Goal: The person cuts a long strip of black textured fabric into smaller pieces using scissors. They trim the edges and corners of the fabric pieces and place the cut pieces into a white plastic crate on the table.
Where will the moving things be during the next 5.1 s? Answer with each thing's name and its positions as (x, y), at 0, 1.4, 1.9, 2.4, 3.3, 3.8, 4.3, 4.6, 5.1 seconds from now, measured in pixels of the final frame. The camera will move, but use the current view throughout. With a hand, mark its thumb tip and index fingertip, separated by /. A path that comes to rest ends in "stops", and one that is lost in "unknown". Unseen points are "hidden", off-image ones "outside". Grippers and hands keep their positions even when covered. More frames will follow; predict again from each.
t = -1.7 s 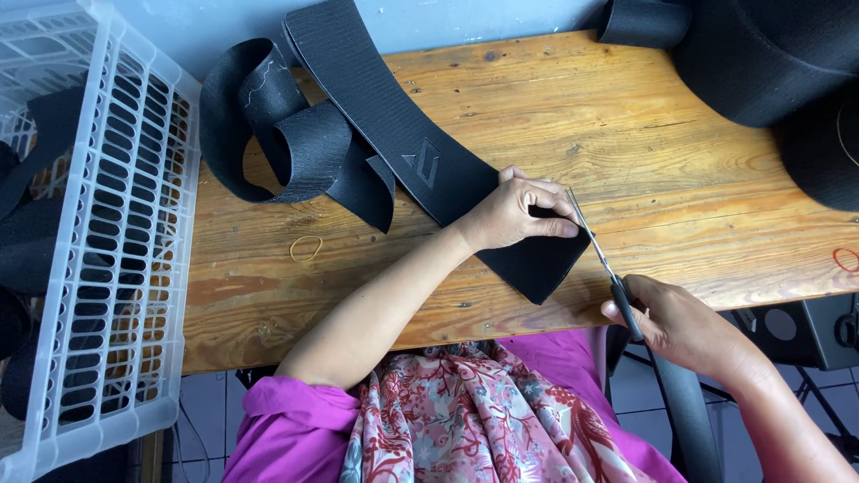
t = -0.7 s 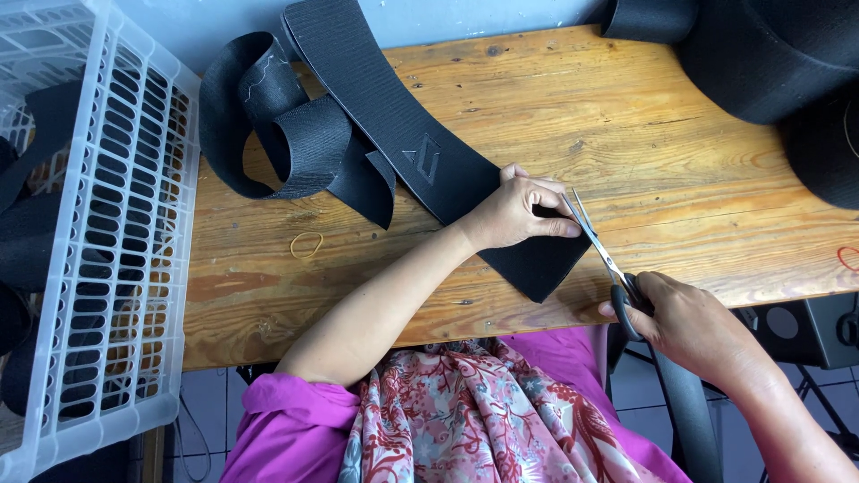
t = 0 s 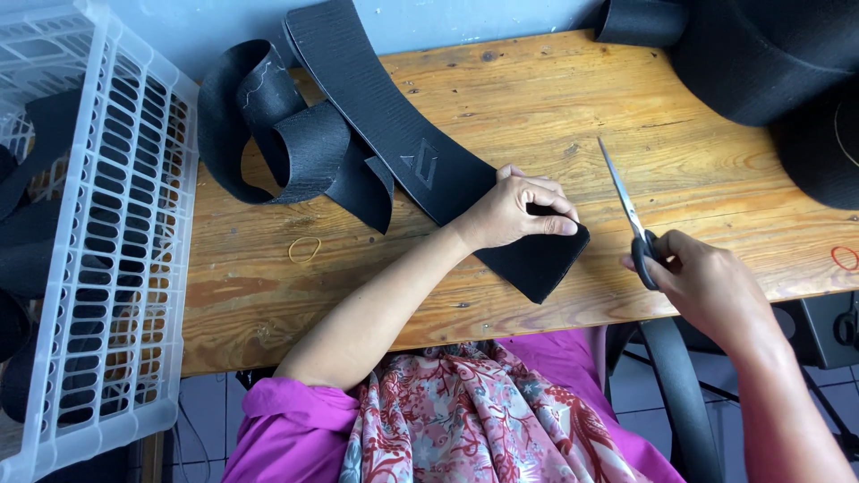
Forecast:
black-handled scissors: (635, 224) (678, 149) (723, 31) (816, 54) (628, 287) (656, 73) (521, 33) (515, 42) (515, 38)
black fabric strip with logo cutout: (423, 162) (439, 132) (468, 73) (486, 60) (437, 161) (437, 210) stops
curled black fabric strip: (289, 134) (289, 134) (289, 134) (289, 134) (289, 134) (289, 134) (289, 134) (229, 170) (242, 166)
left hand: (575, 230)/(575, 228) (604, 106)/(608, 98) (487, 144)/(478, 102) (393, 97)/(424, 107) (389, 48)/(378, 28) (454, 117)/(444, 95) (443, 120)/(428, 107) (415, 100)/(389, 64) (395, 82)/(393, 66)
right hand: (628, 263)/(649, 271) (607, 187)/(612, 176) (649, 77)/(655, 76) (710, 77)/(714, 85) (580, 322)/(580, 319) (564, 116)/(579, 95) (466, 63)/(480, 66) (461, 76)/(473, 67) (456, 81)/(468, 63)

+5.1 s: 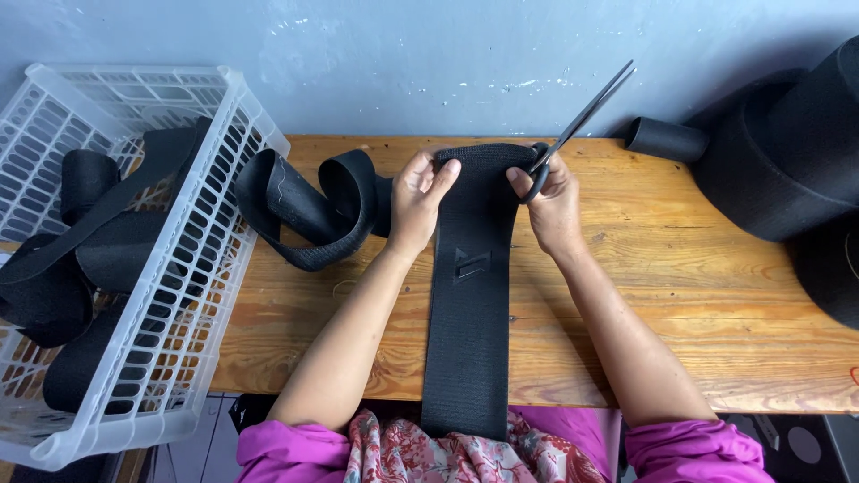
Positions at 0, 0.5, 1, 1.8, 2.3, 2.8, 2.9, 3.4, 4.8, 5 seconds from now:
black-handled scissors: (561, 141) (563, 141) (568, 132) (570, 137) (586, 136) (600, 139) (601, 137) (595, 143) (587, 140) (587, 140)
black fabric strip with logo cutout: (471, 268) (474, 265) (481, 255) (476, 263) (475, 264) (473, 266) (473, 266) (474, 266) (488, 261) (488, 263)
left hand: (457, 161)/(456, 148) (459, 163)/(458, 149) (460, 164)/(459, 147) (459, 163)/(461, 156) (458, 169)/(459, 165) (459, 169)/(458, 164) (465, 164)/(464, 159) (461, 167)/(459, 159) (543, 154)/(548, 143) (539, 154)/(548, 141)
right hand: (506, 166)/(518, 154) (507, 166)/(518, 161) (511, 158)/(520, 157) (516, 162)/(527, 158) (522, 161)/(534, 154) (530, 162)/(542, 143) (533, 161)/(546, 142) (524, 167)/(540, 157) (530, 161)/(542, 151) (528, 164)/(541, 149)

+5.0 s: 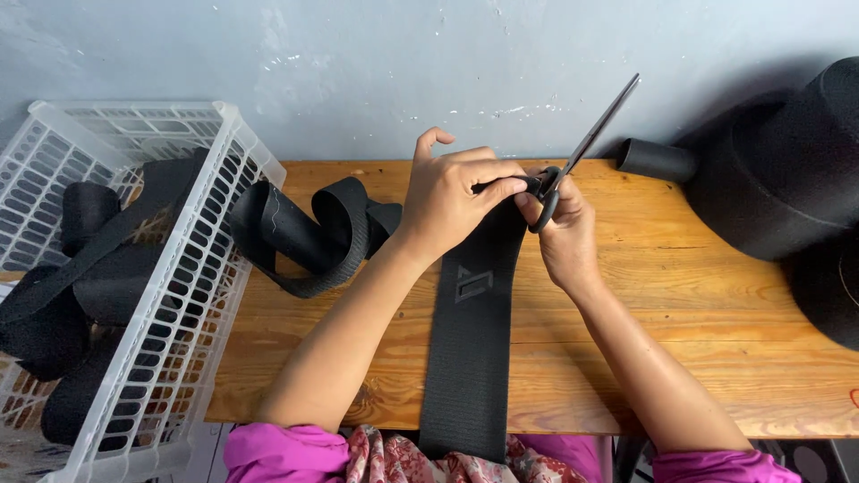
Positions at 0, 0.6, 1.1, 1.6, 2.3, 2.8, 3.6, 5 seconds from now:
black-handled scissors: (568, 166) (576, 230) (558, 238) (554, 239) (552, 242) (557, 246) (555, 244) (563, 248)
left hand: (520, 182)/(527, 170) (525, 191)/(526, 185) (528, 210)/(527, 200) (525, 216)/(522, 206) (525, 218)/(521, 210) (530, 220)/(521, 215) (531, 224)/(524, 216) (535, 223)/(531, 220)
right hand: (511, 190)/(524, 175) (551, 273)/(579, 255) (543, 280)/(570, 256) (540, 282)/(567, 258) (539, 287)/(567, 265) (547, 291)/(575, 272) (540, 291)/(568, 266) (559, 297)/(590, 273)

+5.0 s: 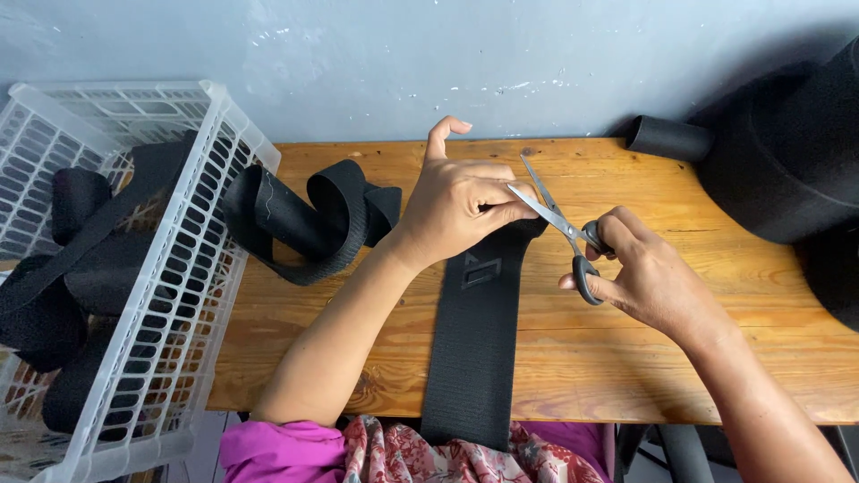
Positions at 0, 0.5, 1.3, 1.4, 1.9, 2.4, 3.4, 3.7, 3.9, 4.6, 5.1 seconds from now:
black-handled scissors: (569, 232) (564, 231) (592, 162) (594, 162) (604, 133) (592, 143) (612, 153) (612, 154) (612, 154) (602, 157) (614, 195)
black fabric strip with logo cutout: (481, 278) (478, 276) (470, 275) (464, 276) (455, 274) (451, 272) (465, 272) stops
left hand: (541, 208)/(536, 205) (535, 207)/(533, 207) (532, 191)/(533, 182) (528, 184)/(529, 177) (501, 169)/(477, 98) (507, 176)/(502, 162) (511, 182)/(505, 167) (510, 183)/(504, 169) (512, 183)/(506, 171) (524, 185)/(525, 179) (529, 184)/(523, 182)
right hand: (564, 283)/(597, 259) (560, 282)/(593, 258) (540, 195)/(548, 189) (537, 190)/(544, 189) (543, 160)/(546, 164) (536, 178)/(546, 178) (546, 177)/(553, 182) (547, 178)/(553, 181) (547, 179)/(554, 182) (542, 189)/(550, 183) (598, 238)/(606, 228)

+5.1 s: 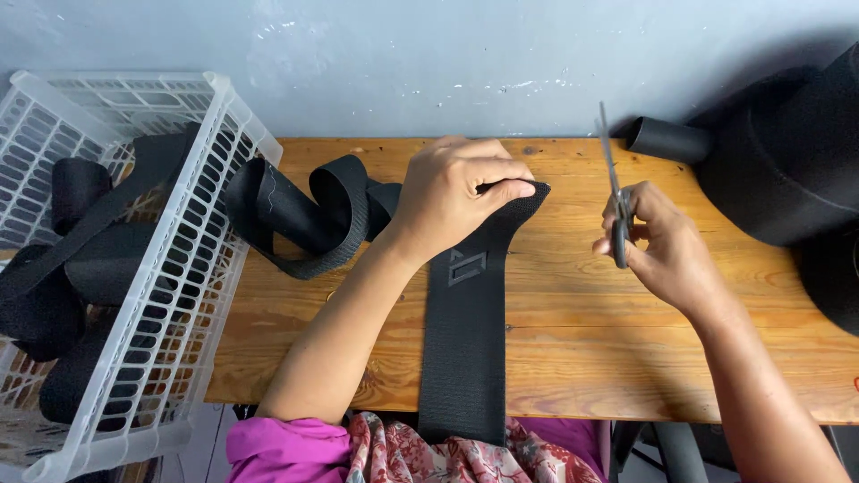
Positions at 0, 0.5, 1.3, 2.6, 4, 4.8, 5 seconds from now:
black-handled scissors: (616, 195) (602, 148) (601, 117) (599, 196) (565, 268) (571, 273) (571, 274)
black fabric strip with logo cutout: (467, 271) (471, 274) (456, 273) (429, 278) (409, 262) stops
left hand: (534, 181)/(527, 179) (529, 189)/(533, 148) (504, 163)/(505, 151) (546, 226)/(545, 217) (531, 247)/(525, 247) stops
right hand: (600, 237)/(607, 227) (549, 175)/(555, 173) (578, 146)/(584, 133) (585, 232)/(595, 226) (556, 310)/(578, 284) (562, 316)/(587, 288) (564, 319)/(591, 290)

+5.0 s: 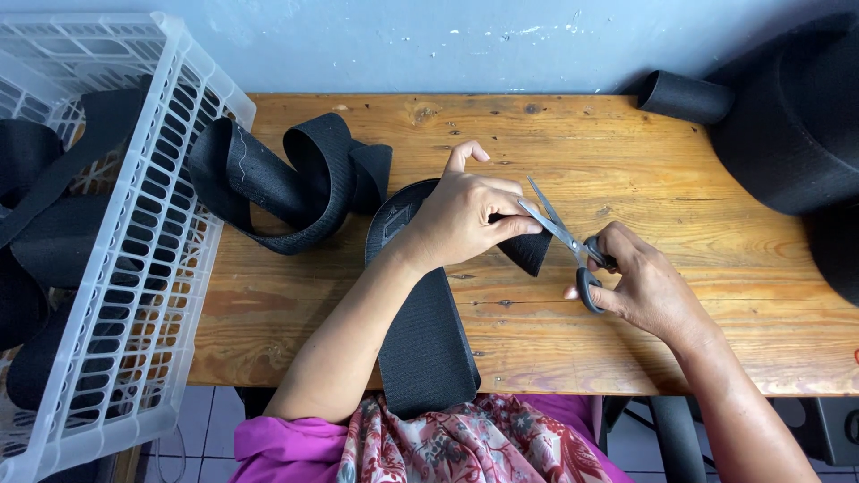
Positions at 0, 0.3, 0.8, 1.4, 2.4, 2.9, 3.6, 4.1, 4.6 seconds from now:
black-handled scissors: (574, 247) (578, 248) (579, 252) (578, 254) (575, 219) (558, 216) (539, 285) stops
black fabric strip with logo cutout: (400, 235) (400, 234) (399, 233) (399, 235) (423, 266) (433, 252) (451, 254) (465, 183) (416, 201)
left hand: (542, 226)/(530, 228) (544, 228)/(534, 228) (542, 234)/(534, 238) (543, 237)/(543, 237) (522, 165)/(526, 154) (471, 118)/(480, 99) (442, 76)/(448, 51) (435, 231)/(439, 194) (398, 209)/(362, 156)
right hand: (567, 295)/(595, 265) (566, 296)/(597, 267) (576, 292)/(602, 276) (577, 300)/(607, 279) (587, 235)/(609, 218) (580, 234)/(600, 209) (511, 168)/(521, 129) outside (448, 122)/(467, 116)

